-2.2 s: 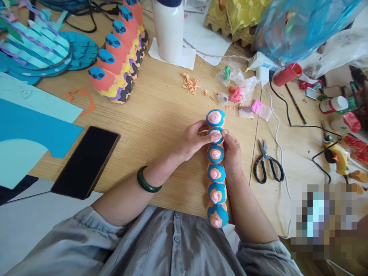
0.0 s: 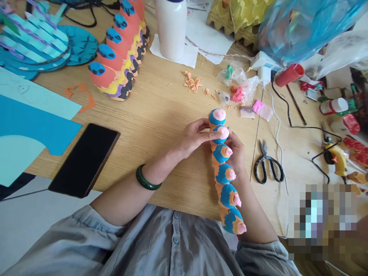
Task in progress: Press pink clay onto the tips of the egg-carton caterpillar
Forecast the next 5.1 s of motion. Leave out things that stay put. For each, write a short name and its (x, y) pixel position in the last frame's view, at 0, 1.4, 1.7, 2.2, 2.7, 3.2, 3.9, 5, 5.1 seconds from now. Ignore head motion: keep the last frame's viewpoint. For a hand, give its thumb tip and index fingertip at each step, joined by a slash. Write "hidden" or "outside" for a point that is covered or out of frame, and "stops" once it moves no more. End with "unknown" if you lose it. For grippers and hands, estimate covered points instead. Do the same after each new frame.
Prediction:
blue and orange egg-carton caterpillar with pink tips: (225, 167) (219, 163) (218, 163) (217, 164) (220, 165) (216, 164) (220, 167) (216, 168) (216, 168)
left hand: (224, 133)/(219, 127) (225, 137)/(224, 122) (224, 136)/(222, 123) (220, 123)/(221, 128) (224, 129)/(226, 123) (220, 124)/(218, 128) (228, 134)/(229, 124) (227, 133)/(222, 125) (226, 134)/(221, 125)
right hand: (226, 124)/(223, 137) (231, 128)/(227, 143) (228, 128)/(224, 143) (225, 130)/(223, 146) (230, 129)/(228, 145) (222, 130)/(222, 144) (232, 129)/(229, 144) (227, 127)/(225, 143) (226, 128)/(225, 143)

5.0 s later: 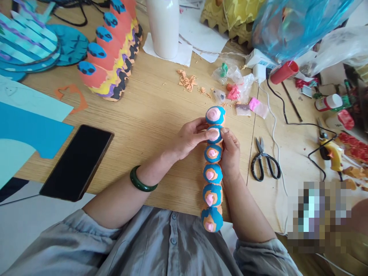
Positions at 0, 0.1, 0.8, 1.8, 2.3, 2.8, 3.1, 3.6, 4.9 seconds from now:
left hand: (222, 131)/(218, 123) (222, 132)/(217, 123) (221, 125)/(221, 122) (221, 135)/(218, 117) (223, 138)/(219, 116) (222, 134)/(214, 120) (215, 121)/(215, 122) (219, 133)/(218, 121) (222, 134)/(222, 122)
right hand: (222, 125)/(221, 141) (221, 126)/(221, 141) (221, 125)/(219, 140) (223, 124)/(221, 133) stops

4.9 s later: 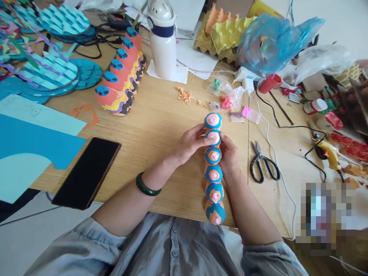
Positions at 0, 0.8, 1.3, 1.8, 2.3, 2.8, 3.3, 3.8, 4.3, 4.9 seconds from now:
blue and orange egg-carton caterpillar with pink tips: (214, 167) (214, 167) (210, 167) (212, 167) (213, 167) (213, 166) (216, 168) (220, 172) (219, 172) (217, 172)
left hand: (218, 138)/(217, 128) (214, 130)/(212, 130) (212, 128)/(210, 129) (212, 127)/(211, 131) (215, 131)/(213, 130) (220, 140)/(215, 122) (217, 134)/(212, 132) (224, 146)/(217, 138) (223, 142)/(217, 136) (221, 142)/(215, 136)
right hand: (220, 130)/(218, 137) (218, 132)/(216, 137) (217, 133)/(213, 138) (217, 133)/(215, 140) (217, 132)/(214, 136) (221, 130)/(214, 135) (218, 129)/(213, 136) (222, 132)/(219, 141) (221, 136)/(217, 145) (219, 136)/(216, 147)

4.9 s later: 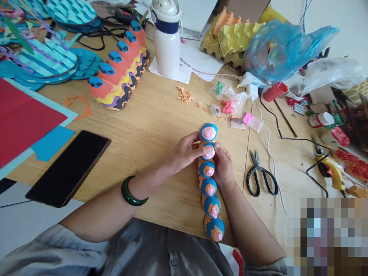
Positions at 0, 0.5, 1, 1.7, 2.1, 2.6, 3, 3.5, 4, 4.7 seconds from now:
left hand: (216, 148)/(211, 141) (214, 149)/(211, 143) (211, 148)/(208, 144) (209, 150)/(210, 143) (210, 151)/(204, 147) (206, 146)/(204, 145) (210, 155)/(204, 146) (217, 166)/(212, 139) (214, 143)/(213, 140) (215, 150)/(216, 141)

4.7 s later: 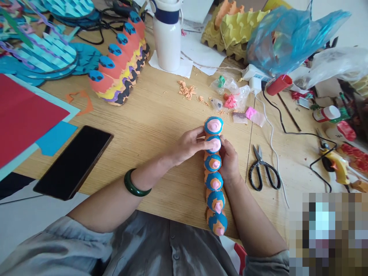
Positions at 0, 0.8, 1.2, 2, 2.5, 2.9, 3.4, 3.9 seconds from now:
blue and orange egg-carton caterpillar with pink tips: (214, 175) (215, 175) (215, 175) (213, 182) (215, 184) stops
left hand: (218, 143)/(219, 135) (222, 153)/(216, 134) (219, 137)/(218, 136) (217, 142)/(216, 121) (216, 138)/(218, 122) (217, 137)/(218, 126) (218, 141)/(216, 123) (216, 136)/(215, 131)
right hand: (220, 135)/(218, 143) (221, 133)/(216, 143) (222, 133)/(218, 143) (219, 133)/(214, 140) (218, 136)/(217, 140) (218, 138)/(218, 139) (214, 139)/(215, 139) (213, 138)/(214, 139)

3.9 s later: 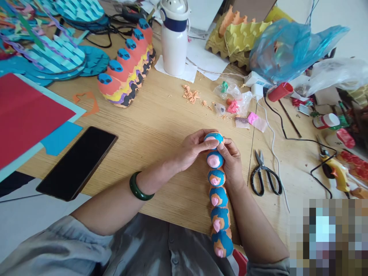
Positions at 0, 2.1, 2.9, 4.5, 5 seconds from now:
left hand: (220, 141)/(218, 135) (223, 143)/(221, 132) (220, 142)/(216, 134) (217, 135)/(221, 129) (215, 135)/(219, 133)
right hand: (217, 143)/(218, 144) (224, 139)/(219, 147) (218, 142)/(217, 146) (224, 139)/(220, 144) (217, 145)/(219, 146)

